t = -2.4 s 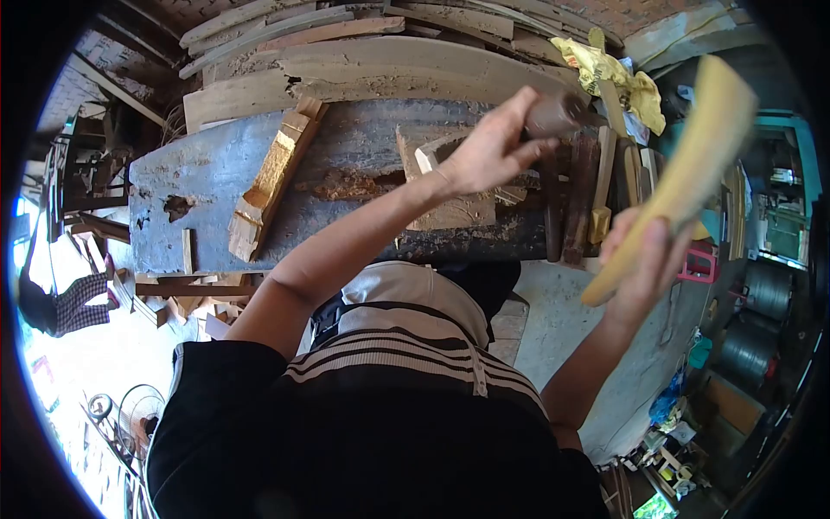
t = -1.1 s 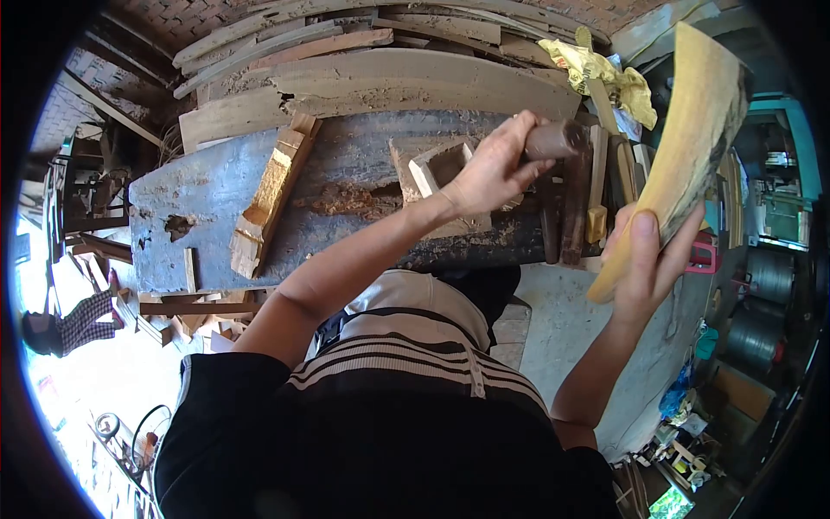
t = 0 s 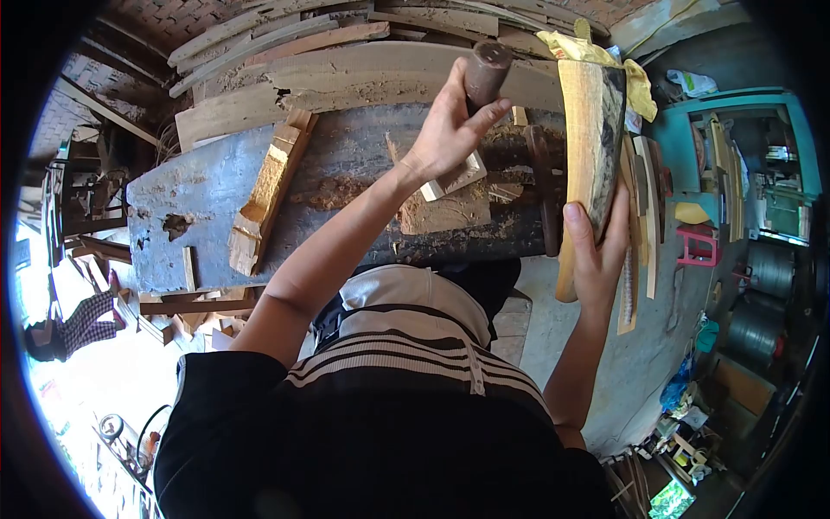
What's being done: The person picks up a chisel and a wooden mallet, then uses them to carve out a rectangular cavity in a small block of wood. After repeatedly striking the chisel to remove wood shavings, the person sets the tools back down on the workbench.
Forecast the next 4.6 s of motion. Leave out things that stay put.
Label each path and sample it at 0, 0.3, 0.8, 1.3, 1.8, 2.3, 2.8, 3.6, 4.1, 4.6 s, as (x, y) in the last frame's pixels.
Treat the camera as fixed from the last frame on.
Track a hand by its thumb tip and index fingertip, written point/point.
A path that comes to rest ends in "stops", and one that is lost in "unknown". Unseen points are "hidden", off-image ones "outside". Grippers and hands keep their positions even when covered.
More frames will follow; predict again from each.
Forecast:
chisel with dark wooden handle: (476, 93) (516, 120) (505, 96) (473, 111) (503, 121) (461, 80) (478, 105) (443, 94) (464, 114) (432, 102)
yellow wooden club mallet: (591, 175) (648, 116) (585, 125) (592, 164) (563, 99) (595, 121) (619, 131) (547, 120) (507, 90) (558, 126)
left hand: (511, 106)/(492, 76) (538, 138)/(526, 103) (523, 113)/(514, 83) (501, 114)/(473, 80) (530, 142)/(538, 108) (499, 99)/(484, 86) (511, 115)/(508, 99) (480, 97)/(470, 98) (505, 115)/(501, 99) (475, 103)/(465, 99)
right hand: (574, 202)/(610, 163) (606, 153)/(638, 109) (574, 157)/(611, 104) (576, 188)/(600, 155) (560, 143)/(602, 75) (573, 153)/(599, 105) (596, 143)/(619, 95) (537, 153)/(564, 105) (517, 139)/(546, 66) (540, 158)/(566, 92)

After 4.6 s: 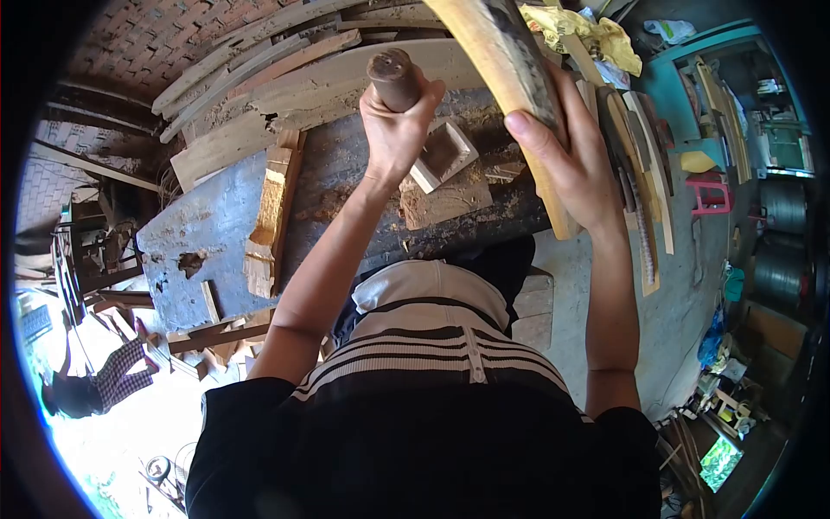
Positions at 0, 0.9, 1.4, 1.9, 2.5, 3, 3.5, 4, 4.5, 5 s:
chisel with dark wooden handle: (401, 96) (403, 110) (381, 110) (388, 155) (374, 177) (401, 127) (401, 80) (417, 123) (483, 128) (523, 157)
yellow wooden club mallet: (521, 91) (474, 91) (534, 189) (535, 190) (530, 186) (533, 192) (530, 191) (526, 194) (536, 185) (626, 163)
small hollowed wooden block: (441, 154) (441, 154) (441, 154) (435, 154) (421, 175) (431, 159) stops
left hand: (443, 88)/(432, 86) (433, 94)/(423, 87) (416, 116)/(406, 96) (411, 152)/(409, 157) (405, 168)/(401, 180) (433, 131)/(423, 112) (405, 57)/(376, 21) (463, 105)/(437, 99) (524, 133)/(493, 104) (546, 179)/(540, 138)
right hand: (508, 125)/(524, 56) (483, 150)/(505, 73) (528, 194)/(528, 190) (532, 198)/(541, 185) (525, 201)/(538, 186) (528, 205)/(540, 190) (524, 201)/(538, 184) (519, 203)/(533, 188) (531, 197)/(544, 178) (591, 227)/(638, 183)

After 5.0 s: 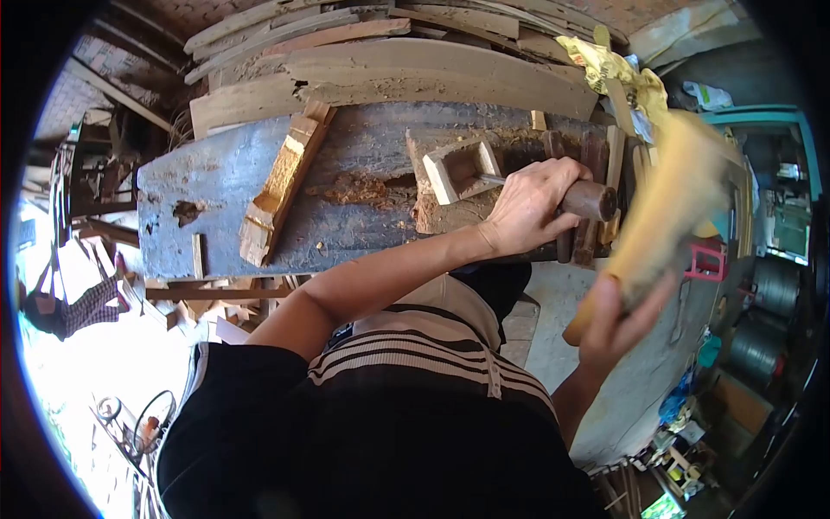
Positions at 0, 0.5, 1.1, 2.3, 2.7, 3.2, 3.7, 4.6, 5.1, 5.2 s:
chisel with dark wooden handle: (558, 193) (521, 119) (551, 199) (551, 202) (544, 184) (520, 107) (557, 178) (505, 96) (546, 184) (546, 183)
yellow wooden club mallet: (655, 227) (640, 216) (642, 222) (649, 220) (622, 204) (623, 225) (689, 246) (625, 206) (618, 192) (660, 206)
left hand: (573, 220)/(580, 180) (558, 142)/(547, 131) (572, 209)/(568, 191) (568, 212)/(565, 192) (565, 199)/(566, 176) (565, 124)/(543, 124) (581, 197)/(582, 166) (549, 112)/(530, 112) (576, 197)/(571, 175) (574, 199)/(569, 175)
right hand: (611, 278)/(659, 247) (599, 259)/(638, 225) (608, 266)/(661, 234) (603, 271)/(654, 229) (584, 251)/(638, 214) (592, 258)/(618, 231) (645, 273)/(682, 239) (600, 238)/(629, 212) (602, 240)/(650, 201) (620, 252)/(655, 212)

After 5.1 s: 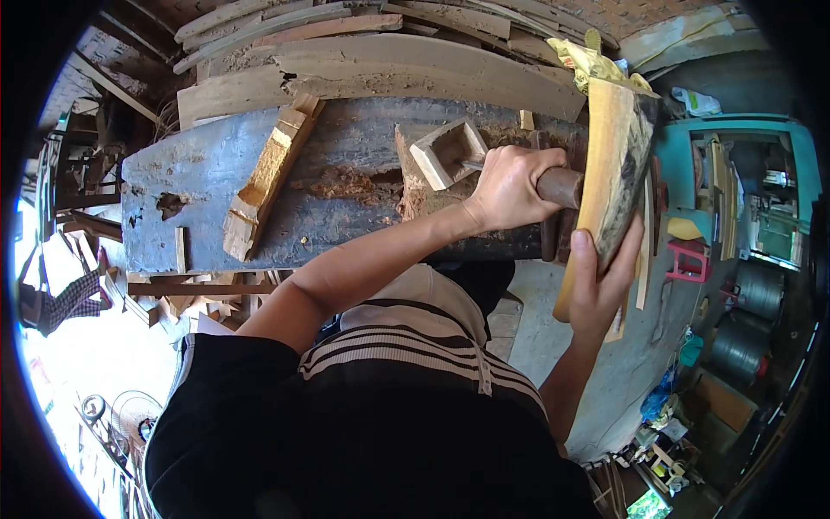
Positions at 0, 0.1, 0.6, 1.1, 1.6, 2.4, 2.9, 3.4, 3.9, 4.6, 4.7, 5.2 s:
chisel with dark wooden handle: (537, 182) (537, 181) (522, 162) (522, 189) (508, 93) (540, 164) (481, 70) (519, 154) (527, 177) (516, 160) (516, 161) (500, 79)
yellow wooden club mallet: (610, 192) (651, 206) (624, 197) (655, 216) (637, 217) (696, 225) (617, 201) (706, 255) (591, 191) (590, 184) (649, 198) (622, 198)
left hand: (567, 195)/(562, 174) (564, 197)/(560, 174) (554, 181)/(547, 157) (555, 202)/(543, 183) (552, 110)/(543, 100) (566, 178)/(560, 156) (530, 72)/(512, 79) (555, 166)/(548, 148) (559, 186)/(549, 167) (553, 172)/(539, 153) (552, 175)/(539, 155) (564, 97)/(523, 64)
right hand: (593, 237)/(640, 202) (611, 250)/(645, 212) (595, 245)/(635, 211) (583, 252)/(634, 215) (607, 248)/(641, 221) (631, 242)/(671, 216) (589, 232)/(611, 204) (648, 286)/(664, 225) (573, 241)/(628, 200) (565, 233)/(619, 187) (595, 245)/(641, 205) (580, 240)/(626, 206)

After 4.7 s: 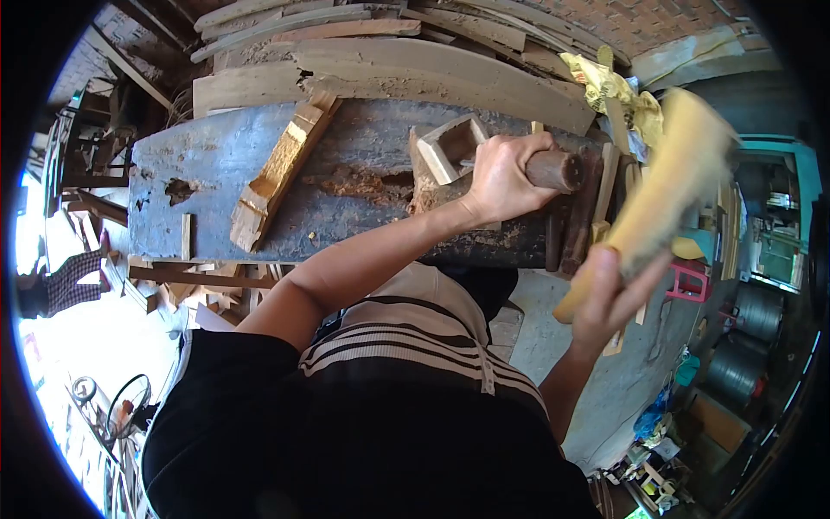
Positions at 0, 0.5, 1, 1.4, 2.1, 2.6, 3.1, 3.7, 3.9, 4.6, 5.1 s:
chisel with dark wooden handle: (529, 166) (519, 87) (513, 91) (524, 106) (511, 103) (497, 90) (503, 105) (485, 91) (499, 97) (503, 113) (516, 88)
yellow wooden club mallet: (655, 205) (629, 206) (616, 212) (608, 207) (578, 145) (584, 171) (577, 116) (598, 157) (595, 158) (560, 107) (615, 174)
left hand: (563, 181)/(552, 162) (579, 107)/(541, 74) (563, 94)/(537, 89) (569, 126)/(546, 114) (541, 118)/(536, 102) (533, 92)/(509, 101) (538, 110)/(528, 103) (522, 89)/(510, 98) (533, 99)/(518, 107) (546, 122)/(542, 109) (561, 80)/(542, 88)
right hand: (603, 248)/(647, 212) (589, 243)/(632, 215) (583, 245)/(622, 217) (577, 242)/(619, 208) (559, 175)/(603, 133) (567, 200)/(602, 166) (583, 132)/(625, 82) (588, 180)/(619, 125) (587, 183)/(620, 133) (547, 151)/(589, 94) (599, 193)/(626, 152)

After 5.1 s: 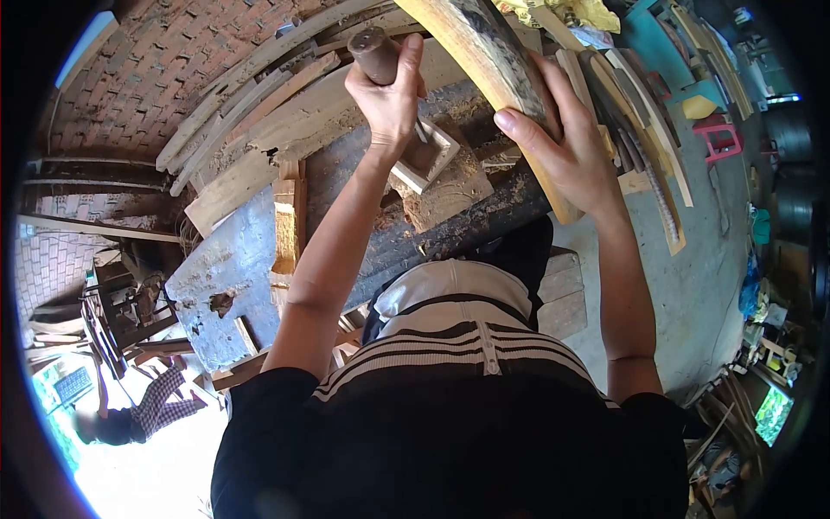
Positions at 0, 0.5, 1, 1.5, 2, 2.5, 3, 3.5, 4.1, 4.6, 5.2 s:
chisel with dark wooden handle: (386, 75) (432, 80) (429, 89) (389, 67) (371, 85) (392, 79) (378, 100) (385, 204) (347, 183) (393, 187) (348, 106)
yellow wooden club mallet: (512, 84) (552, 60) (456, 48) (495, 98) (472, 123) (476, 135) (463, 136) (483, 133) (521, 142) (527, 151) (537, 151)
small hollowed wooden block: (423, 156) (423, 156) (423, 156) (423, 156) (426, 160) (428, 159) (423, 167) (426, 166) (391, 142) (433, 161) (435, 159)
left hand: (415, 39)/(411, 56) (466, 66)/(449, 68) (463, 71)/(449, 59) (399, 33)/(395, 44) (377, 44)/(369, 59) (409, 44)/(396, 53) (409, 63)/(407, 54) (413, 203)/(426, 186) (366, 145)/(364, 144) (422, 183)/(423, 167) (385, 66)/(376, 77)
right hand: (502, 116)/(515, 55) (496, 51)/outside (461, 78)/(482, 3) (488, 124)/(509, 69) (448, 140)/(479, 115) (450, 140)/(475, 129) (441, 144)/(468, 128) (467, 139)/(489, 123) (506, 147)/(527, 134) (514, 156)/(533, 143) (522, 157)/(540, 143)

